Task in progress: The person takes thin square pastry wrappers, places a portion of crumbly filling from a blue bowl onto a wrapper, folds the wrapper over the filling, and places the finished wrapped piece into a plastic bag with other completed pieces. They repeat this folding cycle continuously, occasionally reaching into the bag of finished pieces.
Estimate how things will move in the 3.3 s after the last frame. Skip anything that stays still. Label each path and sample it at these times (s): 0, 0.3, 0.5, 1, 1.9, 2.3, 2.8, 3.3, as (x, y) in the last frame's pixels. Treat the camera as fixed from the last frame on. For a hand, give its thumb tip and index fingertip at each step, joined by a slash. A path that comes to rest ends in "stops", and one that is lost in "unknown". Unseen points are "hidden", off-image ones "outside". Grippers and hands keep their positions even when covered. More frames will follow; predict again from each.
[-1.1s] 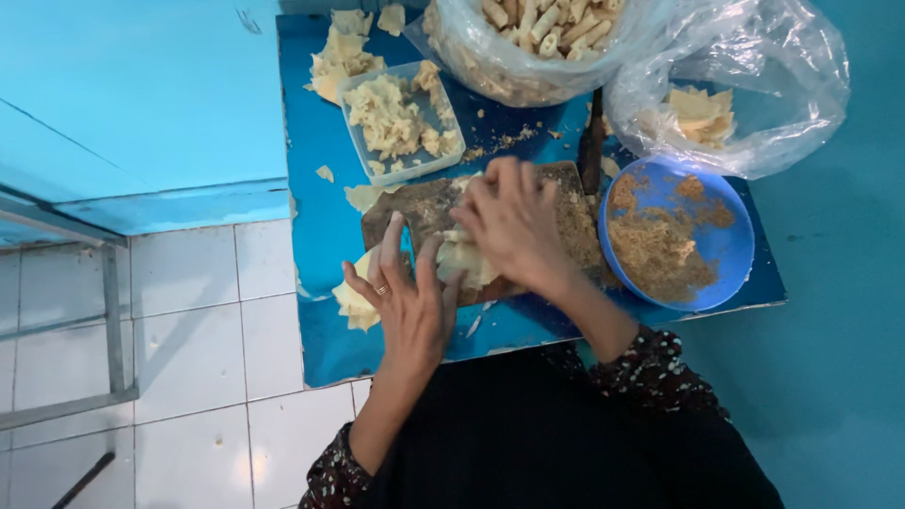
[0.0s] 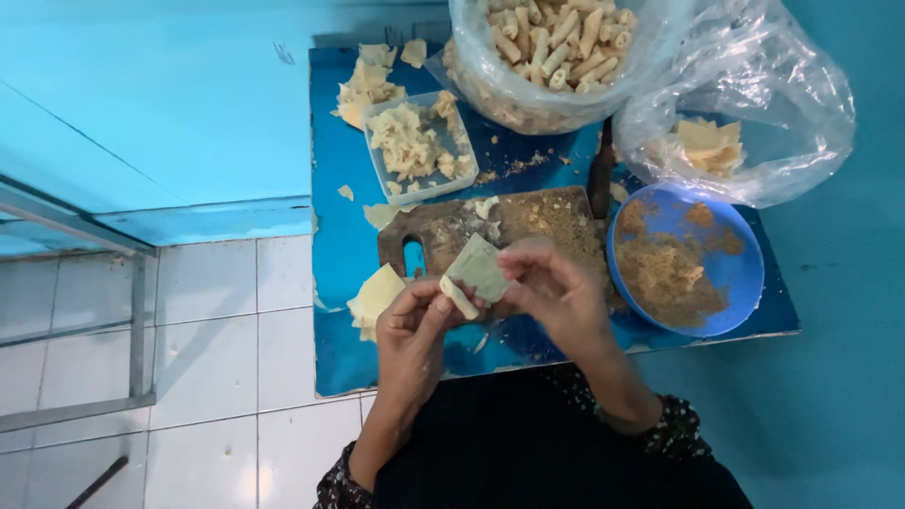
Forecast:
small rolled pastry piece: (458, 297) (471, 302) (477, 296) (480, 294) (470, 311) (472, 289) hidden hidden
left hand: (448, 299)/(455, 283) (460, 300)/(462, 291) (469, 305)/(471, 293) (488, 301)/(482, 286) (480, 318)/(470, 299) (482, 302)/(443, 253) (446, 291)/(435, 277) (472, 269)/(464, 265)
right hand: (502, 293)/(503, 259) (499, 290)/(492, 263) (500, 289)/(494, 260) (505, 293)/(501, 260) (497, 306)/(507, 260) (479, 292)/(475, 246) (669, 141)/(692, 77) (663, 282)/(645, 242)

